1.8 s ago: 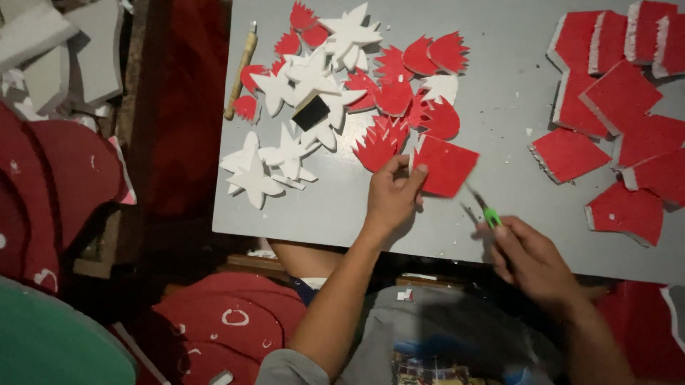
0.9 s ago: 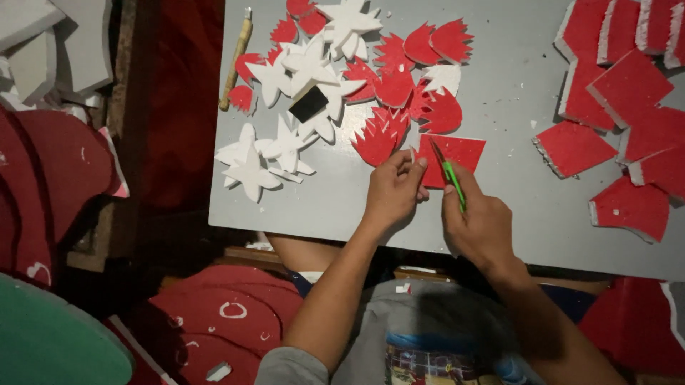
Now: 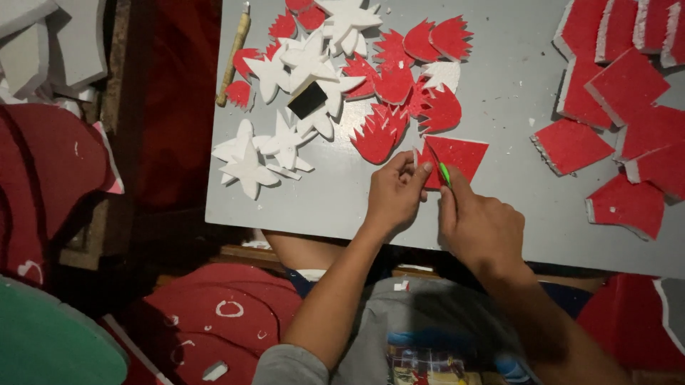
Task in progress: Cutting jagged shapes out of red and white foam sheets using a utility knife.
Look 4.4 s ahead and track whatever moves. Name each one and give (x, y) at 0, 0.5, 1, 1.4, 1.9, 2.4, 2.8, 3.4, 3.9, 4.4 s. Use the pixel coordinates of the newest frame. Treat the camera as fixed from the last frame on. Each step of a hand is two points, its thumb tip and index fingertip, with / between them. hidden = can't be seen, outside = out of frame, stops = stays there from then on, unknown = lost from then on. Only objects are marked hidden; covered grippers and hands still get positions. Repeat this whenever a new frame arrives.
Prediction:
green utility knife: (444, 172) (441, 167) (440, 164) (445, 171) (444, 169) (437, 165) (441, 167) (462, 163) (448, 170) (448, 171)
red foam piece with white edge: (455, 160) (456, 161) (455, 161) (457, 163) (457, 162) (456, 162) (455, 161) (443, 153) (447, 153) (450, 157)
right hand: (446, 195)/(445, 175) (445, 190)/(449, 186) (448, 187)/(453, 178) (452, 199)/(458, 201) (451, 195)/(462, 187) (449, 189)/(460, 186) (459, 199)/(466, 195) (463, 186)/(458, 168) (450, 194)/(448, 177) (449, 194)/(451, 181)

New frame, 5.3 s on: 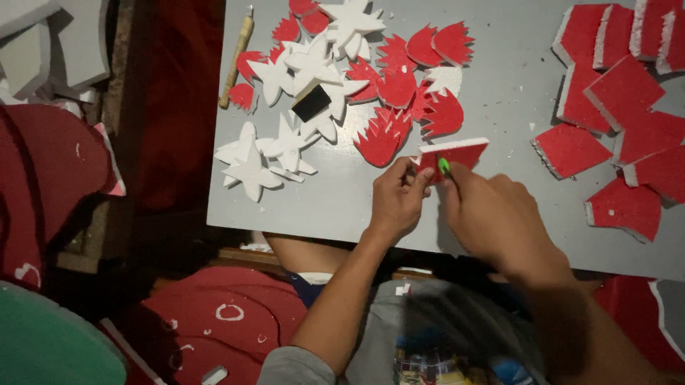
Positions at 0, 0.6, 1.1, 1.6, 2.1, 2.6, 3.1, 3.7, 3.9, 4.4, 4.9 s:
green utility knife: (443, 165) (441, 166) (436, 168) (453, 187) (499, 140) (503, 147) (500, 152) (516, 142) (520, 141) (512, 145) (496, 144)
red foam piece with white edge: (452, 158) (455, 161) (454, 159) (453, 161) (451, 168) (454, 171) (454, 170) (465, 161) (469, 160) (463, 167) (454, 167)
small white foam offcut: hidden hidden hidden hidden (412, 142) (412, 142) (412, 142) (418, 126) hidden hidden hidden
left hand: (429, 171)/(424, 174) (431, 171)/(426, 176) (428, 173)/(425, 173) (428, 172)/(421, 180) (430, 172)/(421, 178) (424, 209)/(432, 200) (432, 189)/(441, 173) (411, 171)/(419, 136) (402, 174)/(406, 148) (448, 204)/(419, 184) (438, 162)/(428, 153)
right hand: (447, 182)/(451, 190) (451, 182)/(450, 186) (444, 186)/(446, 189) (466, 205)/(454, 194) (470, 152)/(474, 139) (473, 157)/(488, 172) (471, 162)/(485, 177) (490, 149)/(497, 167) (494, 146)/(501, 165) (488, 154)/(497, 172) (473, 150)/(477, 167)

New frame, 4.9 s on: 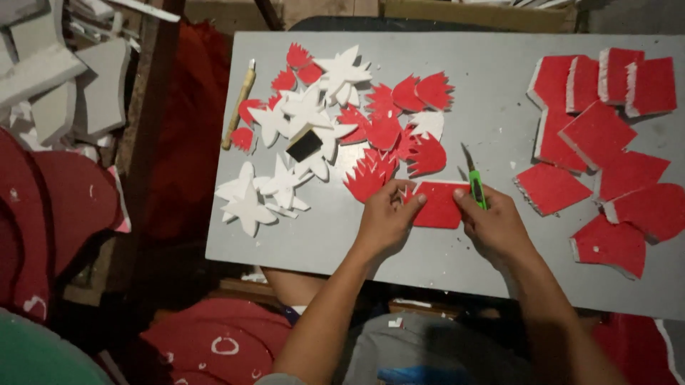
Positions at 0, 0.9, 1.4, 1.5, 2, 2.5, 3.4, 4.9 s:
green utility knife: (475, 184) (430, 205) (433, 208) (434, 209) (432, 207) (435, 208) (432, 212) (441, 212)
red foam piece with white edge: (438, 204) (435, 193) (438, 193) (438, 195) (440, 197) (440, 198) (440, 200) (431, 191)
right hand: (455, 189)/(458, 204) (432, 225)/(429, 199) (434, 228)/(435, 201) (437, 230)/(438, 203) (436, 234)/(440, 209) (433, 231)/(439, 221) (435, 235)/(449, 237) (442, 227)/(432, 227)

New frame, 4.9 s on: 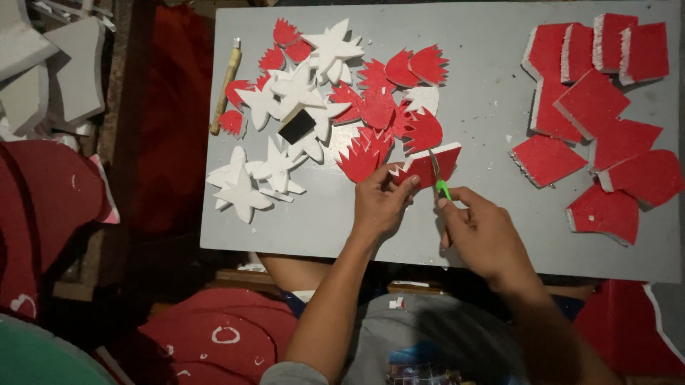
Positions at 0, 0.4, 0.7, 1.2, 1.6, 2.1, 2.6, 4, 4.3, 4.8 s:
green utility knife: (441, 187) (442, 179) (443, 178) (453, 175) (439, 177) (437, 183) (439, 184) (432, 176) (437, 183) (435, 187)
right hand: (443, 202)/(432, 203) (441, 191)/(433, 196) (442, 189)/(433, 197) (452, 188)/(440, 205) (443, 194)/(434, 180) (440, 199)/(432, 189) (444, 200)/(435, 197) (433, 190)/(434, 196) (444, 194)/(444, 206) (445, 196)/(443, 201)

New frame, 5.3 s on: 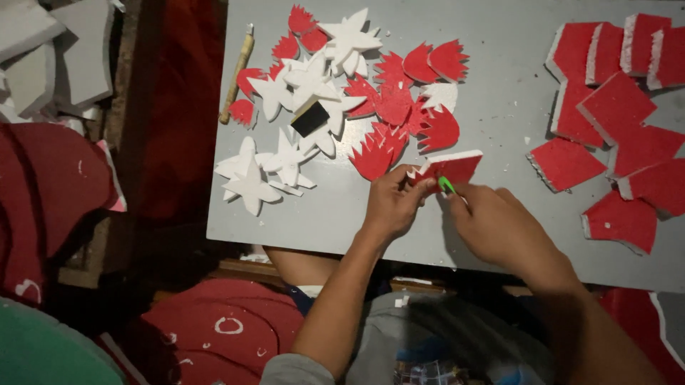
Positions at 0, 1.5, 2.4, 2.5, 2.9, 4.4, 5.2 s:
green utility knife: (446, 186) (460, 185) (456, 185) (455, 182) (458, 187) (477, 186) (467, 186)
right hand: (448, 196)/(448, 199) (460, 204)/(460, 180) (459, 205)/(458, 189) (457, 206)/(458, 192) (464, 209)/(465, 197) (480, 207)/(473, 184) (469, 205)/(464, 197)

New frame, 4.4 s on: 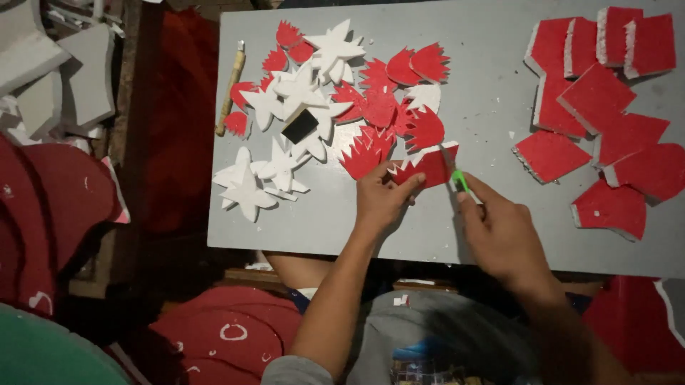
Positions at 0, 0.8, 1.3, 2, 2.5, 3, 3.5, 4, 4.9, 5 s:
green utility knife: (459, 180) (450, 180) (445, 172) (436, 165) (437, 173) (433, 172) (434, 177) (462, 195) (470, 248) (464, 234)
red foam piece with white edge: (427, 168) (428, 168) (428, 167) (426, 163) (426, 166) (427, 167) (428, 167) (427, 166) (415, 175) (410, 173)
left hand: (424, 177)/(411, 169) (424, 181)/(417, 173) (422, 178)/(416, 174) (421, 176)/(414, 173) (421, 180)/(415, 174) (422, 182)/(416, 178) (424, 180)/(416, 175) (422, 175)/(416, 174) (411, 175)/(400, 173) (408, 174)/(404, 163)
right hand: (462, 199)/(456, 178) (452, 198)/(450, 192) (446, 187)/(451, 181) (440, 181)/(442, 176) (443, 185)/(443, 184) (441, 179)/(436, 176) (440, 186)/(436, 181) (473, 204)/(461, 197) (456, 261)/(444, 255) (465, 243)/(447, 244)

